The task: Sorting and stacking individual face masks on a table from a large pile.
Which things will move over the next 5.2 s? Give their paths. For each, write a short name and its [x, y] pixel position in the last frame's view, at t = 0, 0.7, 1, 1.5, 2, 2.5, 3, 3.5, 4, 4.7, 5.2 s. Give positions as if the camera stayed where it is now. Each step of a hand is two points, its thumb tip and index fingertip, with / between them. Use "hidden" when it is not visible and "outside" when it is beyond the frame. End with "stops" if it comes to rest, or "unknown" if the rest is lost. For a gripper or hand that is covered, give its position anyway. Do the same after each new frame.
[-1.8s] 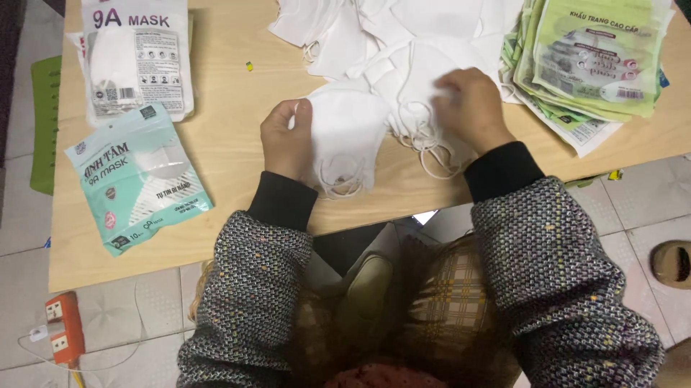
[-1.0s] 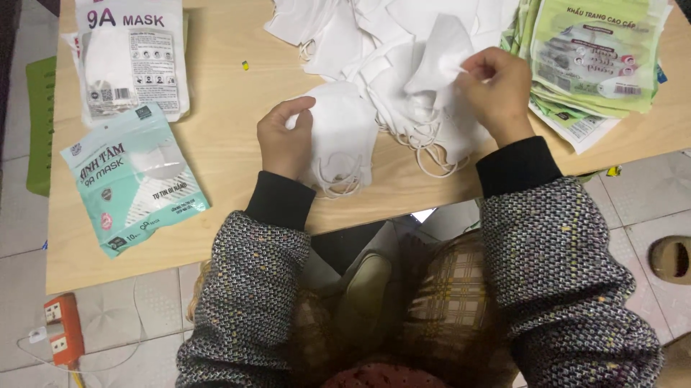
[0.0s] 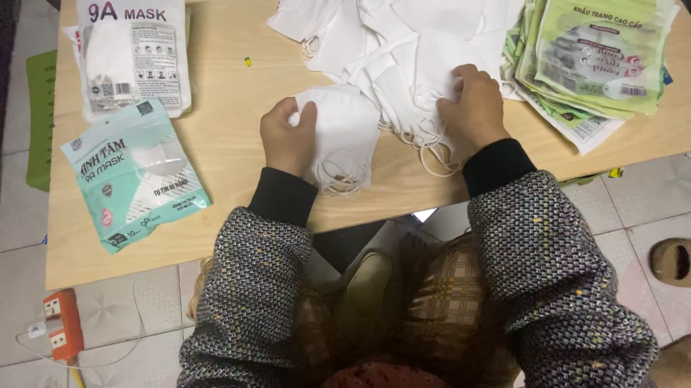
white face mask: [443, 70] [344, 107] [332, 110] [344, 119] [344, 119] hidden hidden hidden hidden hidden hidden
white face mask: hidden hidden [439, 68] [432, 73] [461, 41] [344, 120] [344, 127] [344, 127] hidden hidden hidden
white face mask: hidden hidden hidden hidden hidden [435, 67] [429, 72] [433, 46] [339, 115] [337, 111] [330, 103]
white face mask: hidden hidden hidden hidden hidden hidden hidden hidden [413, 77] [406, 92] [402, 60]
left hand: [309, 104]/[300, 123] [299, 92]/[310, 100] [314, 104]/[301, 90] [311, 107]/[325, 93] [313, 110]/[321, 98] [315, 103]/[324, 106] [307, 97]/[301, 124] [314, 110]/[321, 104] [312, 104]/[318, 106] [308, 99]/[302, 98] [304, 97]/[298, 79]
right hand: [443, 102]/[455, 75] [385, 103]/[380, 92] [359, 138]/[352, 118] [442, 102]/[443, 86] [455, 70]/[458, 65] [371, 134]/[363, 126] [436, 103]/[439, 88] [442, 79]/[447, 78] [370, 126]/[368, 108] [416, 107]/[415, 98] [425, 66]/[421, 50]

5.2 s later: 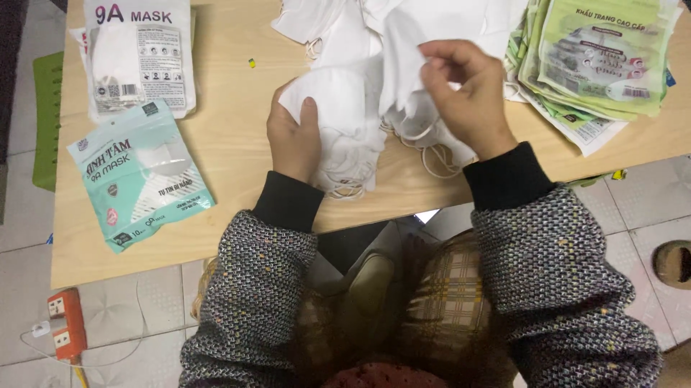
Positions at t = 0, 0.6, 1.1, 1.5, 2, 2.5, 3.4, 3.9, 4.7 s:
white face mask: [404, 63] [344, 113] [341, 119] [340, 121] hidden hidden hidden hidden hidden
white face mask: hidden hidden [413, 98] [425, 77] [351, 104] [334, 119] [331, 101] hidden hidden
white face mask: hidden hidden hidden hidden hidden [406, 99] [442, 82] [369, 104] [348, 117]
left hand: [306, 99]/[300, 81] [318, 108]/[324, 104] [316, 115]/[316, 99] [314, 118]/[300, 90] [324, 104]/[328, 100] [302, 110]/[302, 105] [301, 105]/[267, 66] [333, 101]/[334, 93] [308, 110]/[322, 100]
right hand: [427, 69]/[423, 52] [394, 93]/[383, 85] [431, 91]/[456, 55] [463, 49]/[464, 53] [387, 77]/[387, 80] [408, 103]/[443, 66] [480, 62]/[484, 56] [396, 87]/[409, 72] [463, 76]/[463, 66]

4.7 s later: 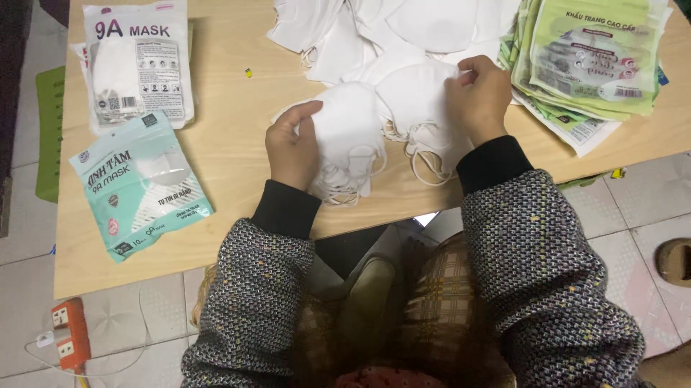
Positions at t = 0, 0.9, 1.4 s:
white face mask: [419, 95] [336, 126] [324, 107]
white face mask: hidden [416, 96] [417, 57]
left hand: [306, 117]/[320, 107] [305, 116]/[310, 116] [295, 100]/[285, 96]
right hand: [459, 80]/[459, 70] [429, 90]/[463, 68] [450, 42]/[456, 44]

